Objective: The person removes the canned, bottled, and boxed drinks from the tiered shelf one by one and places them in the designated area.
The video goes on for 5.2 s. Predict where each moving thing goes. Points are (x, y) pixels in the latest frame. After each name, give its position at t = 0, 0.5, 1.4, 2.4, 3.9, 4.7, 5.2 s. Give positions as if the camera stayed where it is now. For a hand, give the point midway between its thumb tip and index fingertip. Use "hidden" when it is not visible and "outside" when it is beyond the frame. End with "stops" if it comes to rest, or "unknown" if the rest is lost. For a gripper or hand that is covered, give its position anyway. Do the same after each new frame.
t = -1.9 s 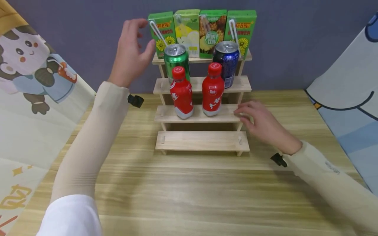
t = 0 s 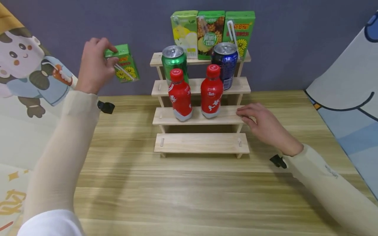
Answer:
green chrysanthemum tea carton: (123, 64) (141, 93) (148, 98) stops
light green pear juice carton: (185, 35) (185, 35) (185, 35) (185, 35) (186, 34) (168, 25) (131, 38)
left hand: (115, 53) (136, 88) (144, 93) (142, 57) (182, 16) (157, 10) (117, 23)

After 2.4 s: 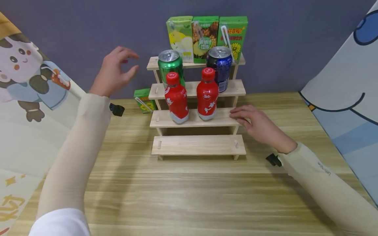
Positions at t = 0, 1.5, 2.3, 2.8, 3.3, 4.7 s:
light green pear juice carton: (181, 39) (181, 39) (164, 30) (128, 42) (112, 77) (130, 103)
left hand: (139, 61) (177, 22) (153, 16) (114, 28) (103, 66) (123, 97)

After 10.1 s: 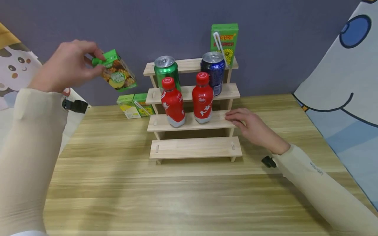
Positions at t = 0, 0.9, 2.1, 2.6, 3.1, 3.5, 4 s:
green pineapple juice carton: (116, 71) (140, 116) (144, 113) stops
left hand: (102, 65) (135, 113) (143, 111) (142, 109) (137, 95) (145, 64) (193, 34)

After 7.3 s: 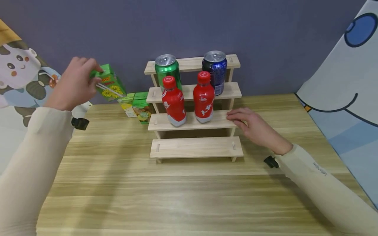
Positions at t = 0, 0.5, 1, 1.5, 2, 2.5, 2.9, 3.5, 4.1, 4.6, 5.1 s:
green chrysanthemum tea carton: (109, 83) (119, 114) (126, 118) (128, 114) (129, 112) (129, 108) stops
green soda can: (168, 71) (168, 71) (168, 71) (168, 71) (168, 71) (168, 71) (168, 71) (167, 71) (155, 74) (136, 78) (121, 92)
left hand: (99, 75) (113, 109) (121, 114) (124, 110) (126, 107) (139, 74) (161, 66) (166, 68) (153, 69) (130, 71) (112, 87)

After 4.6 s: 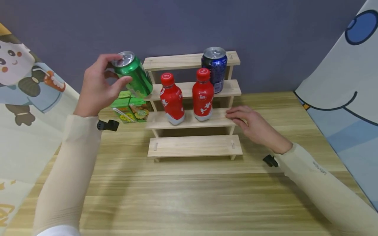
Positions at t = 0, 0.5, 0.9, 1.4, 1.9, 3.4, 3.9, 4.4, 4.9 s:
green soda can: (133, 75) (117, 89) (122, 109) (133, 125) (136, 126) (138, 119) stops
left hand: (126, 67) (108, 84) (114, 108) (128, 124) (132, 125) (135, 117) (135, 116) (139, 76) (198, 40)

